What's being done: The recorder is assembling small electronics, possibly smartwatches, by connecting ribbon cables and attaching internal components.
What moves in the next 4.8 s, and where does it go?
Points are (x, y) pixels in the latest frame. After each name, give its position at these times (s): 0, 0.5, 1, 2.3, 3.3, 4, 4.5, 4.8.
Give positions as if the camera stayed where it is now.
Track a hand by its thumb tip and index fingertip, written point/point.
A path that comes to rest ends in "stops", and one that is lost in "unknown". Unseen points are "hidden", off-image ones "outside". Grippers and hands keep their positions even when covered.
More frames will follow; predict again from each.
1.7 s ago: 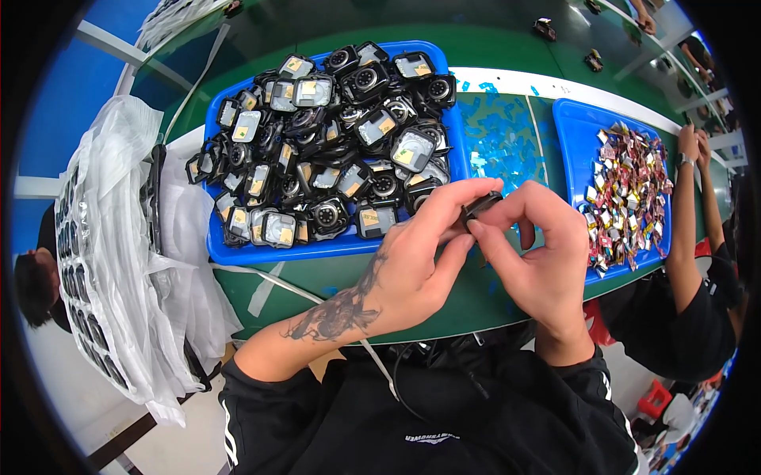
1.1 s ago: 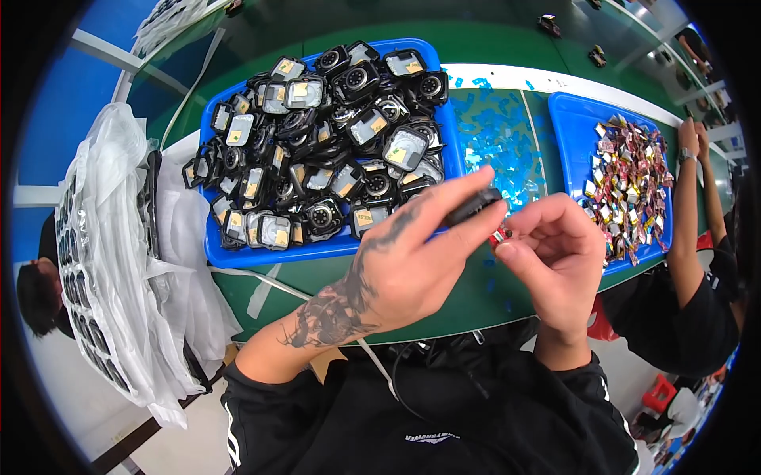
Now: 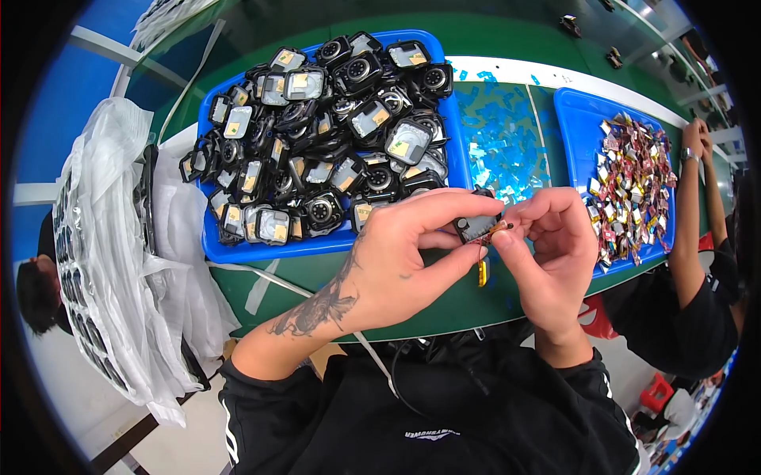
black smartwatch case: (477, 223) (472, 218) (480, 220) (560, 31) stops
red circuit board with wired battery: (490, 237) (479, 233) (484, 246) (557, 37) stops
black smartwatch case: hidden hidden hidden (408, 160) (440, 167) (459, 193) (453, 188) (449, 186)
left hand: (471, 251)/(492, 206) (470, 238)/(481, 183) (455, 244)/(469, 165) (409, 165)/(411, 131) (437, 184)/(439, 125) (486, 249)/(485, 232) (478, 234)/(475, 228) (475, 225)/(471, 222)
right hand: (495, 236)/(520, 214) (484, 228)/(504, 190) (498, 229)/(506, 182) (626, 124)/(637, 127) (640, 143)/(640, 142) (499, 212)/(509, 206) (487, 202)/(500, 199) (484, 212)/(503, 205)

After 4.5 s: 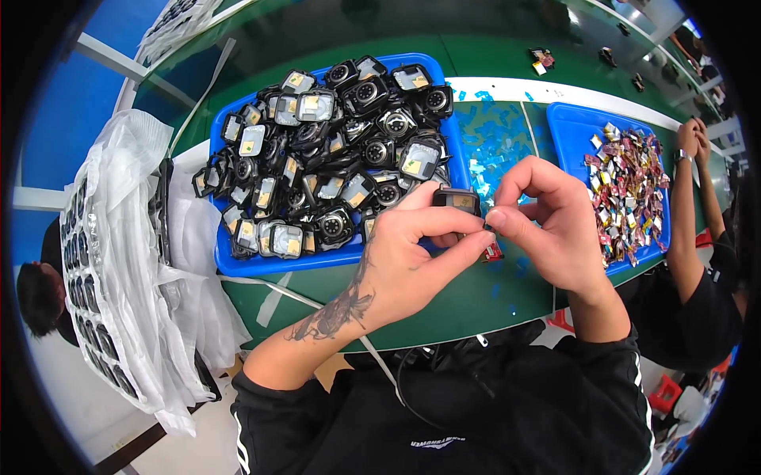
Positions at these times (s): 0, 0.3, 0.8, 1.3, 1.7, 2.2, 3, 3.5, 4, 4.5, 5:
black smartwatch case: (457, 203) (454, 202) (468, 218) (455, 194) (454, 192) (466, 190) (466, 181) (467, 190) (476, 222) (475, 206) (472, 214)
red circuit board with wired battery: (492, 248) (489, 246) (499, 262) (487, 247) (477, 236) (466, 224) (463, 225) (493, 221) (493, 239) (483, 224) (479, 229)
left hand: (481, 244)/(478, 239) (477, 236)/(474, 234) (489, 245)/(493, 247) (450, 214)/(459, 156) (463, 219)/(467, 169) (465, 223)/(472, 175) (453, 203)/(457, 160) (456, 226)/(481, 195) (467, 254)/(479, 236) (469, 247)/(484, 209) (474, 239)/(468, 203)
right hand: (489, 215)/(500, 211) (486, 224)/(503, 216) (500, 236)/(490, 210) (481, 236)/(477, 222) (484, 216)/(483, 203) (483, 211)/(483, 201) (462, 239)/(485, 212) (494, 234)/(500, 197) (506, 232)/(504, 218) (490, 234)/(509, 202) (486, 231)/(500, 183)

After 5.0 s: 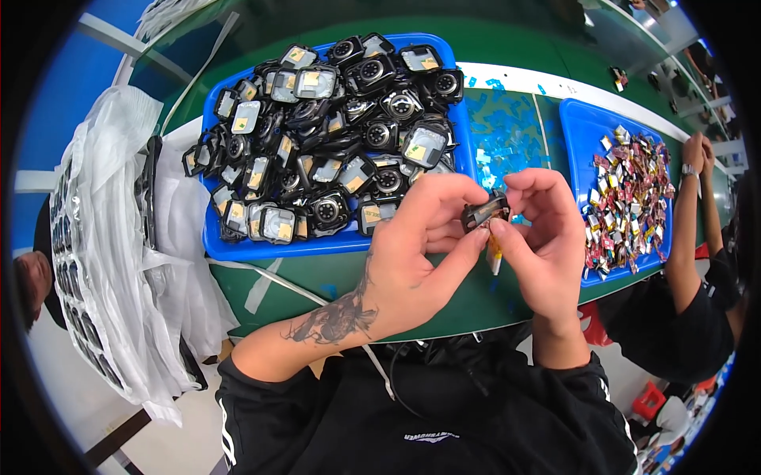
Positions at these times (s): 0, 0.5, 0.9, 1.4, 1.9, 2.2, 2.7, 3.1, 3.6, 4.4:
black smartwatch case: (485, 213) (498, 88) (515, 37) (589, 51) stops
red circuit board with wired battery: (492, 232) (487, 106) (507, 36) (583, 44) stops
black smartwatch case: hidden hidden hidden (426, 150) (405, 163) (412, 164) (418, 170) (422, 175) (426, 177) (483, 212)
red circuit board with wired battery: hidden hidden hidden hidden hidden hidden hidden hidden (609, 164) (515, 244)
left hand: (475, 234)/(472, 196) (406, 182)/(390, 147) (385, 201)/(364, 195) (395, 148)/(402, 148) (410, 174)/(395, 130) (415, 177)/(401, 132) (423, 184)/(410, 137) (427, 186)/(414, 142) (428, 191)/(418, 145) (496, 262)/(501, 240)
right hand: (488, 226)/(507, 177) (513, 108)/(515, 64) (516, 46)/(529, 30) (613, 149)/(617, 147) (603, 179)/(608, 169) (608, 174)/(612, 169) (610, 184)/(610, 171) (616, 178)/(613, 165) (613, 170)/(612, 156) (521, 240)/(533, 228)

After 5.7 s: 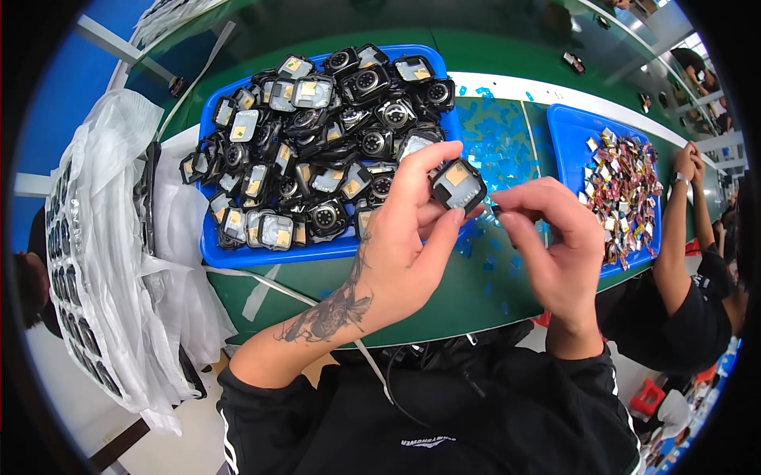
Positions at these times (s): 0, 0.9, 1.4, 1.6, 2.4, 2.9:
black smartwatch case: (458, 188) (468, 191) (471, 194) (472, 200) (467, 207) (463, 199)
red circuit board with wired battery: (496, 211) hidden hidden hidden (493, 235) (477, 237)
left hand: (457, 214)/(457, 146) (456, 229)/(462, 159) (461, 232)/(467, 166) (456, 233)/(466, 175) (454, 232)/(482, 218) (460, 236)/(477, 206)
right hand: (507, 216)/(506, 197) (476, 209)/(478, 197) (477, 209)/(480, 207) (477, 211)/(493, 207) (501, 231)/(506, 219) (483, 234)/(498, 195)

